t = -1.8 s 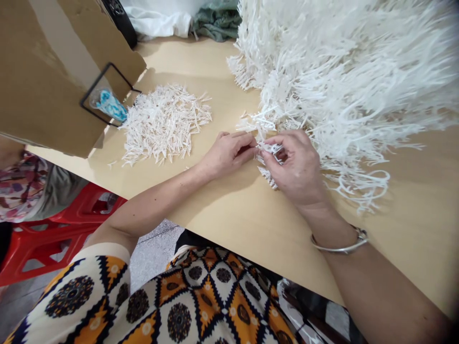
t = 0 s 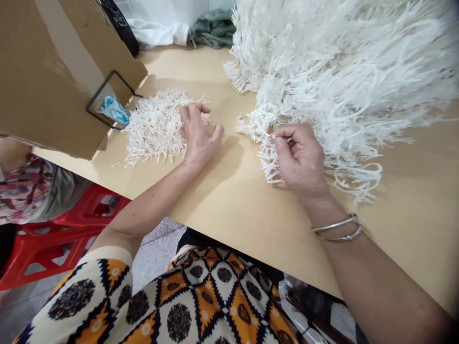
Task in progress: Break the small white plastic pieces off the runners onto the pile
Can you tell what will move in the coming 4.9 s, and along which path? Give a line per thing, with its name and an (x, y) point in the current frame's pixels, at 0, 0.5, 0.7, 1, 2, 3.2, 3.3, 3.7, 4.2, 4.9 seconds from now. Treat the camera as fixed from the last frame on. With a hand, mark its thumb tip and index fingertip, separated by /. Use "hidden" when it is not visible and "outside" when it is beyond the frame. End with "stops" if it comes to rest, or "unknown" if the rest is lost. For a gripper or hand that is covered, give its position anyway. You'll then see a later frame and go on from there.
white branched plastic runner: (272, 153) (262, 149) (261, 146) (261, 142) (263, 142) (263, 151) (263, 151) (261, 159) (264, 161) (252, 153)
left hand: (223, 119)/(209, 112) (252, 141)/(247, 142) (259, 147)/(256, 138) (256, 137)/(249, 139) (243, 139)/(248, 136) (258, 143)/(253, 148) (257, 140)/(249, 147) (204, 105)/(195, 115) (263, 161)/(262, 160) (254, 139)/(245, 141)
right hand: (276, 141)/(274, 139) (267, 151)/(273, 132) (264, 151)/(269, 134) (264, 151)/(269, 137) (269, 142)/(271, 141) (255, 156)/(263, 142) (255, 157)/(263, 142) (252, 159)/(259, 150) (253, 163)/(266, 142) (255, 153)/(257, 159)

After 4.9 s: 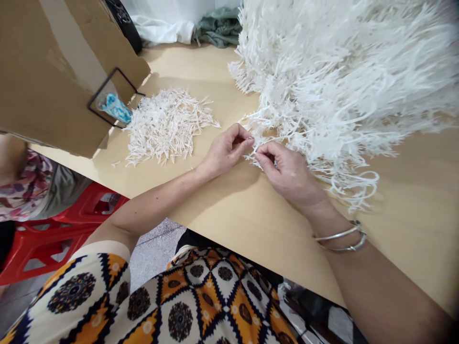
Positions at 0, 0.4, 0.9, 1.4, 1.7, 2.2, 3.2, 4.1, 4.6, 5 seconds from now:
white branched plastic runner: (255, 156) (257, 161) (266, 155) (277, 150) (278, 145) (269, 147) (281, 154) (271, 139) (270, 142) (274, 146)
left hand: (258, 141)/(248, 143) (233, 119)/(226, 121) (268, 154)/(256, 143) (234, 117)/(224, 131) (209, 105)/(189, 96) (272, 159)/(255, 157) (221, 114)/(212, 122) (268, 150)/(257, 152) (266, 160)/(255, 143) (260, 151)/(254, 139)
right hand: (258, 156)/(260, 162) (251, 161)/(253, 167) (259, 157)/(269, 165) (275, 151)/(281, 159) (271, 151)/(271, 148) (263, 153)/(273, 142) (274, 145)/(278, 148) (267, 146)/(274, 128) (259, 157)/(277, 121) (262, 151)/(278, 127)

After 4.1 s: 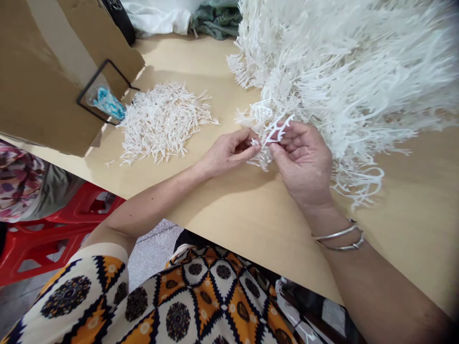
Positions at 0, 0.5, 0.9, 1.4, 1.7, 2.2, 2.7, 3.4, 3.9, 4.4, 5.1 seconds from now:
white branched plastic runner: (273, 137) (272, 140) (276, 144) (279, 150) (282, 149) (279, 150) (274, 151) (268, 156) (277, 149) (279, 148) (275, 149)
left hand: (270, 148)/(257, 150) (267, 159)/(255, 141) (262, 149)/(255, 137) (263, 145)/(260, 148) (212, 103)/(215, 106) (265, 148)/(260, 150) (251, 143)/(253, 148) (238, 133)/(240, 139) (232, 120)/(230, 108) (260, 154)/(261, 149) (268, 170)/(258, 168)
right hand: (269, 144)/(276, 125) (260, 155)/(279, 118) (263, 150)/(279, 124) (264, 154)/(272, 145) (266, 154)/(275, 143) (263, 157)/(272, 143) (258, 158)/(263, 145) (257, 163)/(261, 152) (260, 155)/(274, 144) (259, 153)/(273, 143) (270, 152)/(274, 143)

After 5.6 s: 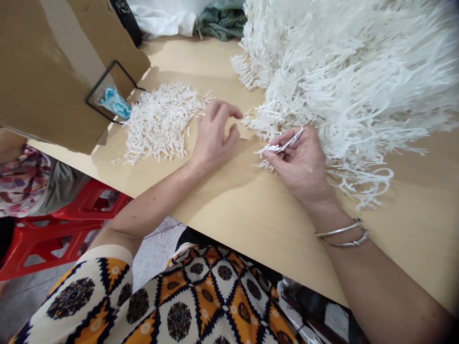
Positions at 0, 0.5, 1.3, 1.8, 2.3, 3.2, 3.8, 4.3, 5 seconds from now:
white branched plastic runner: (280, 146) (276, 145) (273, 146) (286, 144) (284, 144) (295, 141) (291, 143) (282, 146) (281, 147)
left hand: (236, 124)/(238, 120) (263, 153)/(255, 153) (266, 160)/(257, 161) (234, 120)/(227, 113) (269, 150)/(255, 152) (277, 164)/(256, 163) (256, 133)/(244, 136) (268, 157)/(261, 155) (262, 155)/(260, 158)
right hand: (259, 154)/(278, 139) (259, 155)/(276, 144) (267, 149)/(276, 141) (271, 146)/(283, 141) (273, 142)/(283, 141) (283, 136)/(295, 135) (280, 141)/(289, 140) (275, 144)/(279, 145) (275, 139)/(283, 144)

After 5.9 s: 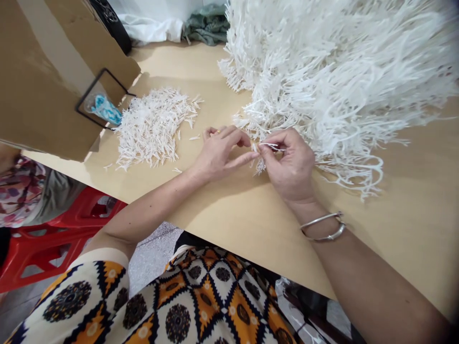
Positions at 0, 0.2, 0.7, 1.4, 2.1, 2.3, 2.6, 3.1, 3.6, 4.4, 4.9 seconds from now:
white branched plastic runner: (268, 147) (265, 149) (269, 148) (273, 143) (268, 142) (266, 140) (269, 141) (265, 143) (274, 140) stops
left hand: (254, 151)/(244, 150) (242, 148)/(247, 153) (253, 157)/(241, 160) (255, 151)/(247, 146) (257, 154)/(244, 148) (256, 154)/(250, 143) (257, 149)/(250, 151) (257, 154)/(245, 158) (211, 113)/(186, 96) (258, 154)/(249, 157) (246, 155)/(238, 159)
right hand: (262, 146)/(264, 148) (262, 148)/(262, 150) (267, 146)/(268, 147) (270, 134)/(279, 136) (264, 141)/(275, 129) (251, 150)/(270, 125) (255, 149)/(262, 135) (255, 148)/(256, 141) (258, 146)/(269, 135) (252, 148)/(262, 144) (259, 141)/(265, 141)

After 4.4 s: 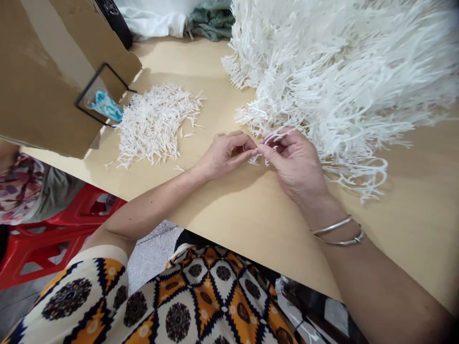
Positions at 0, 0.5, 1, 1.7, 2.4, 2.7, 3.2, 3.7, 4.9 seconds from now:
white branched plastic runner: (274, 139) (275, 138) (277, 138) (274, 139) (282, 135) (281, 136) (272, 141) (264, 147) (280, 137)
left hand: (263, 153)/(253, 155) (250, 153)/(242, 157) (228, 121)/(217, 105) (266, 159)/(253, 159) (234, 128)/(226, 132) (263, 151)/(258, 151) (263, 157)/(245, 163) (263, 163)/(245, 164) (260, 152)/(254, 157)
right hand: (256, 146)/(266, 142) (263, 139)/(269, 139) (264, 141)/(275, 139) (255, 150)/(263, 141) (269, 138)/(278, 134) (268, 136)/(275, 135) (257, 144)/(265, 144) (263, 152)/(263, 151) (271, 135)/(280, 134)

